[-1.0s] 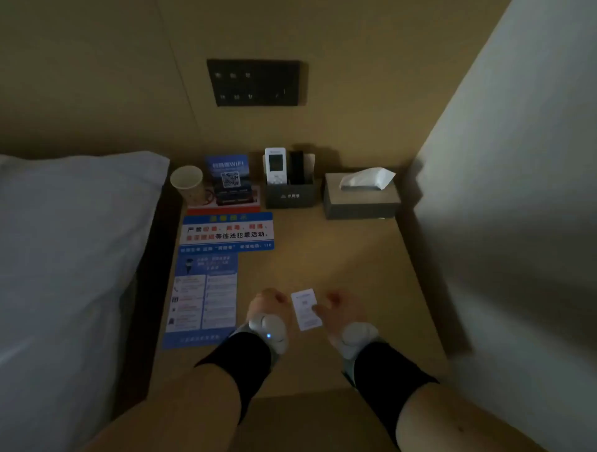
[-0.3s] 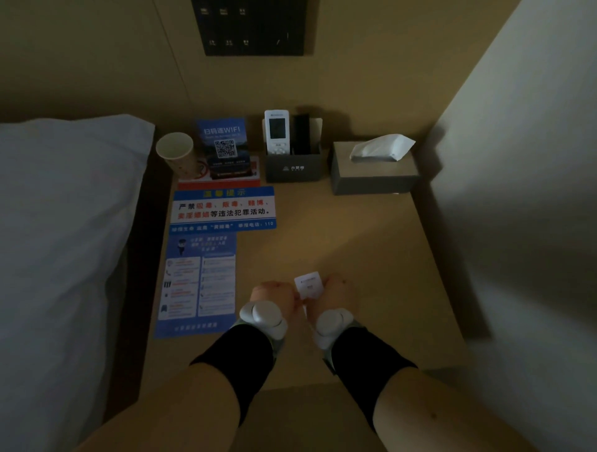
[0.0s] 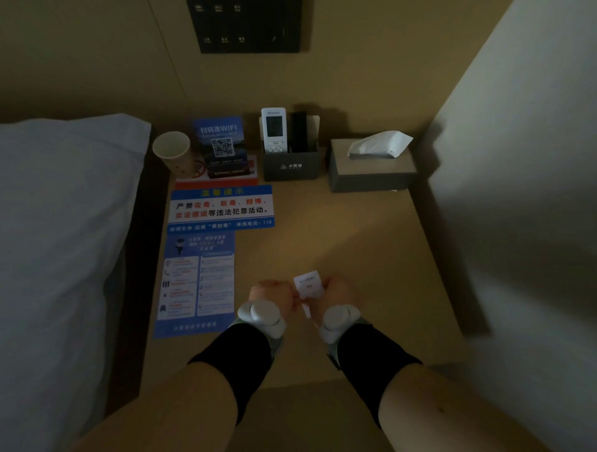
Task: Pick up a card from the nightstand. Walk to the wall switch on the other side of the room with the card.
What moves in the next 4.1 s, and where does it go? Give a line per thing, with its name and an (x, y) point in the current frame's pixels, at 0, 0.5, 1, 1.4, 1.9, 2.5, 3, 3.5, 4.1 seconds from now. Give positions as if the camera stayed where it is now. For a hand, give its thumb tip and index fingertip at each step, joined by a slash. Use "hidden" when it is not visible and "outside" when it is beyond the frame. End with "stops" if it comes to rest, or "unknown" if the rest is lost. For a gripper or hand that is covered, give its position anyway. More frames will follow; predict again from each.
white key card with blue print: (310, 292) (307, 277) (315, 232) (413, 42) hidden hidden hidden hidden hidden
left hand: (297, 297)/(292, 298) (301, 256)/(303, 278) (291, 231)/(299, 236) (364, 8)/(373, 44) unknown
right hand: (310, 293)/(316, 296) (310, 278)/(313, 278) (339, 248)/(337, 222) (500, 3)/(480, 31) unknown

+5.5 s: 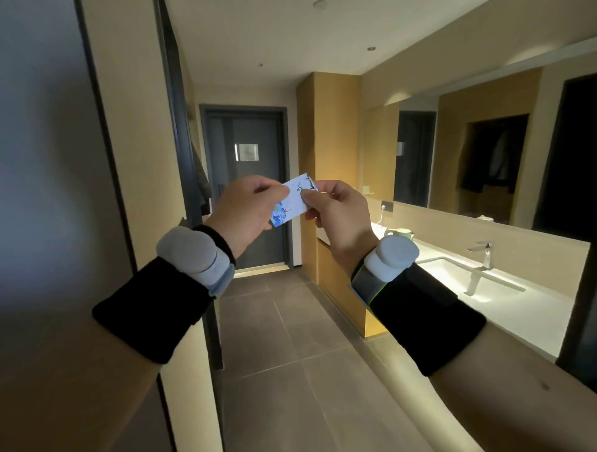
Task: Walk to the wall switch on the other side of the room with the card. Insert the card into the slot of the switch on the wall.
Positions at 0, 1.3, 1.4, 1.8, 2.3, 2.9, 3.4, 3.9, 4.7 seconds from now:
white key card with blue print: (293, 199) (303, 193) (294, 190) (260, 189) (227, 192) (215, 201) (205, 206) (197, 215) (191, 224)
left hand: (287, 182)/(287, 186) (302, 174)/(300, 180) (292, 174)/(292, 178) (258, 176)/(258, 178) (226, 181)/(223, 179) (214, 193)/(210, 188) (208, 199)/(198, 194) (203, 213)/(191, 205) (200, 225)/(189, 218)
right hand: (312, 193)/(309, 193) (309, 181)/(305, 178) (299, 178)/(296, 176) (264, 178)/(261, 176) (229, 183)/(224, 181) (214, 190)/(211, 189) (204, 196)/(202, 200) (195, 206)/(194, 209) (195, 218)/(188, 218)

